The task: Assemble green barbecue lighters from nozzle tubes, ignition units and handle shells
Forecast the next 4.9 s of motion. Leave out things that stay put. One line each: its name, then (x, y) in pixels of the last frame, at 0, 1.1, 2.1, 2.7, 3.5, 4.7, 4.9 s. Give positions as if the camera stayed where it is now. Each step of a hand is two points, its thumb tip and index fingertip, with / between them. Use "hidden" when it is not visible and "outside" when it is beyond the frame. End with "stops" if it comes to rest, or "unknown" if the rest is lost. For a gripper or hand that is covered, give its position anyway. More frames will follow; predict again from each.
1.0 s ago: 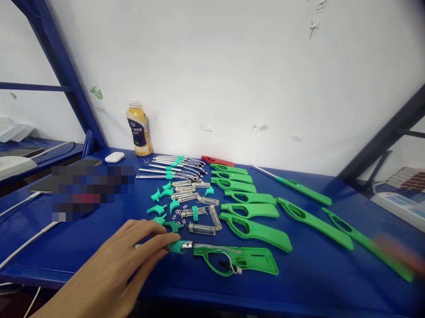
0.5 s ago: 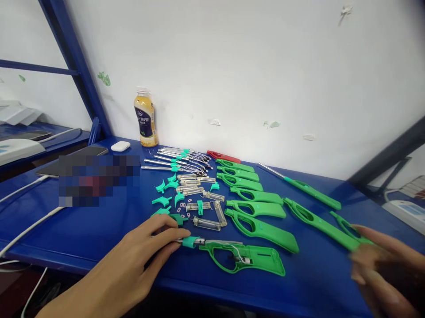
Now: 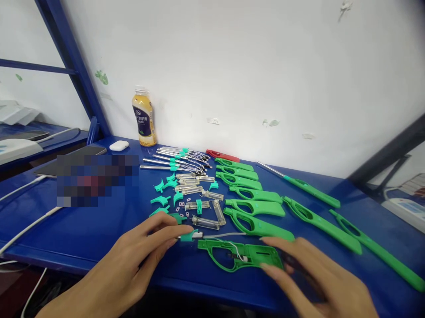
metal nozzle tube with teal collar: (177, 237) (167, 240) (173, 241) stops
teal plastic trigger: hidden (192, 246) hidden hidden (194, 246) (228, 256) (229, 256)
thin screwdriver with dark purple handle: hidden (272, 276) (272, 280) (273, 279) (276, 287) stops
left hand: (173, 238)/(196, 227) (175, 244)/(197, 236) (165, 247)/(209, 244) (166, 241)/(209, 247) (176, 239)/(204, 232) (191, 252)/(227, 245) (194, 246)/(224, 244)

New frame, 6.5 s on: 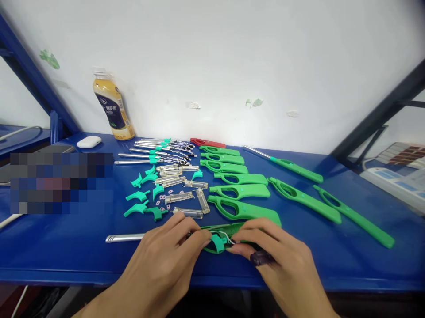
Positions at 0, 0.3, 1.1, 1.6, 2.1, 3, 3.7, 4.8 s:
open green handle shell half: (230, 238) (230, 242) (228, 245) (228, 246) (228, 246) (229, 247) (227, 249) (227, 251)
teal plastic trigger: (218, 242) (220, 243) (219, 248) (220, 246) (219, 246) (221, 252) stops
thin screwdriver with dark purple handle: (262, 258) (261, 261) (260, 262) (260, 260) (261, 261) (261, 263) (266, 273) (265, 273)
left hand: (194, 236)/(210, 241) (191, 234)/(212, 239) (192, 239)/(214, 237) (183, 243)/(213, 238) (185, 240)/(213, 236) (205, 256)/(220, 242) (198, 261)/(219, 245) (200, 266)/(219, 248)
right hand: (236, 243)/(234, 242) (239, 247)/(231, 248) (238, 247)/(232, 248) (240, 245)/(233, 249) (240, 245)/(231, 248) (243, 249)/(236, 257) (241, 251)/(234, 256) (247, 254)/(232, 255)

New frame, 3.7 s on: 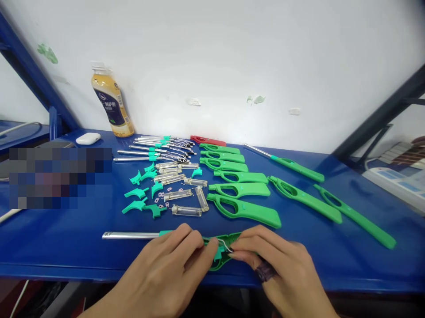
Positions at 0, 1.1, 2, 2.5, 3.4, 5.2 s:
open green handle shell half: (226, 247) (226, 249) (225, 251) (226, 250) (227, 251) (229, 239)
metal nozzle tube with teal collar: (146, 236) (146, 236) (149, 239) (150, 249) (146, 248) (149, 233)
teal plastic trigger: (219, 253) (220, 253) (214, 238) stops
thin screwdriver with dark purple handle: (265, 271) (264, 272) (268, 280) (267, 278) (267, 277) hidden
left hand: (196, 258)/(217, 243) (197, 263)/(217, 246) (171, 241)/(189, 236) (176, 241)/(192, 248) (173, 243)/(193, 255) (169, 234)/(198, 231)
right hand: (240, 249)/(232, 254) (246, 252)/(230, 253) (233, 262)/(229, 252) (236, 260)/(229, 251) (237, 260)/(228, 254) unknown

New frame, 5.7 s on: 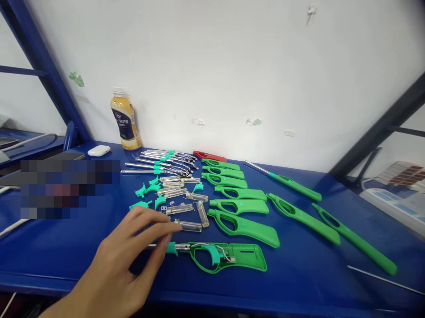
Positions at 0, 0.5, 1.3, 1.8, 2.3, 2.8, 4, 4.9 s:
clear gas cartridge: (189, 226) (189, 226) (202, 220) (222, 204) (219, 208) (219, 209) (213, 205) (204, 213)
thin screwdriver with dark purple handle: hidden hidden (252, 227) (245, 219) (241, 223) (241, 223) (244, 226) (237, 249)
left hand: (162, 235)/(179, 230) (173, 214)/(180, 214) (187, 219)/(192, 220) (163, 211)/(168, 219) (165, 212)/(166, 219) (166, 210)/(168, 218) (184, 197)/(188, 201) (155, 214)/(164, 240)

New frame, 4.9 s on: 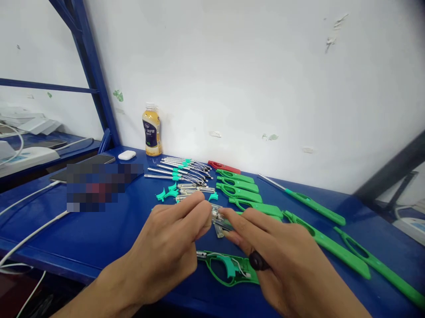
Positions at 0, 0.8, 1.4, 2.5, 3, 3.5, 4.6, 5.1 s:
open green handle shell half: (240, 269) (240, 269) (240, 269) (249, 271) (246, 272) (245, 277) (239, 276) (240, 275)
metal nozzle tube with teal collar: (199, 254) (199, 254) (199, 254) (168, 250) (169, 244) (171, 245) (168, 248) (169, 250)
clear gas cartridge: (224, 222) (225, 226) (236, 218) (266, 255) (248, 265) (248, 263) (244, 285) (242, 272)
small metal valve clip: (213, 212) (210, 217) (223, 214) (253, 257) (237, 273) (238, 272) (234, 292) (231, 277)
thin screwdriver with dark purple handle: (259, 261) (266, 270) (283, 255) (291, 279) (266, 270) (266, 264) (263, 289) (259, 280)
left hand: (182, 218)/(194, 242) (192, 213)/(184, 245) (215, 208)/(227, 218) (227, 277)/(238, 260) (219, 278)/(233, 265) (219, 284)/(235, 264) (218, 283)/(231, 264) (220, 285)/(229, 268)
right hand: (248, 235)/(217, 222) (249, 237)/(221, 231) (262, 234)/(228, 212) (266, 261)/(263, 260) (259, 266)/(233, 259) (251, 271)/(235, 264) (258, 261)/(235, 267) (257, 248)/(235, 250)

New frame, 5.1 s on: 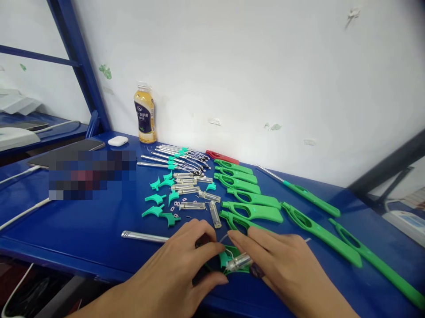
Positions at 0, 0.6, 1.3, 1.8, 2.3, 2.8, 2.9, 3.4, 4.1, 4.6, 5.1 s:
clear gas cartridge: (240, 262) (249, 258) (260, 243) (258, 249) (259, 249) (259, 249) (259, 249) (260, 249) (257, 254) (257, 252) (255, 256)
small metal valve clip: (228, 268) (236, 262) (246, 236) (243, 242) (243, 244) (243, 245) (243, 245) (244, 246) (243, 249) (243, 247) (242, 251)
thin screwdriver with dark purple handle: (258, 270) (267, 268) (281, 263) (279, 269) (281, 272) (282, 275) (282, 275) (283, 274) (282, 278) (283, 275) (283, 280)
left hand: (215, 273)/(226, 257) (218, 238)/(239, 225) (226, 237)/(241, 238) (229, 238)/(244, 237) (234, 241)/(242, 245) (236, 241)/(244, 247) (235, 241)/(245, 247) (234, 239)/(243, 247) (231, 247)/(242, 253) (237, 244)/(242, 254) (237, 248)/(245, 257)
right hand: (256, 238)/(233, 240) (267, 247)/(234, 239) (258, 248)/(252, 245) (256, 254)/(247, 247) (257, 254)/(248, 247) (260, 255)/(250, 249) (259, 255)/(249, 249) (258, 256)/(248, 250) (255, 262)/(245, 247) (260, 260)/(248, 244) (259, 263)/(248, 246)

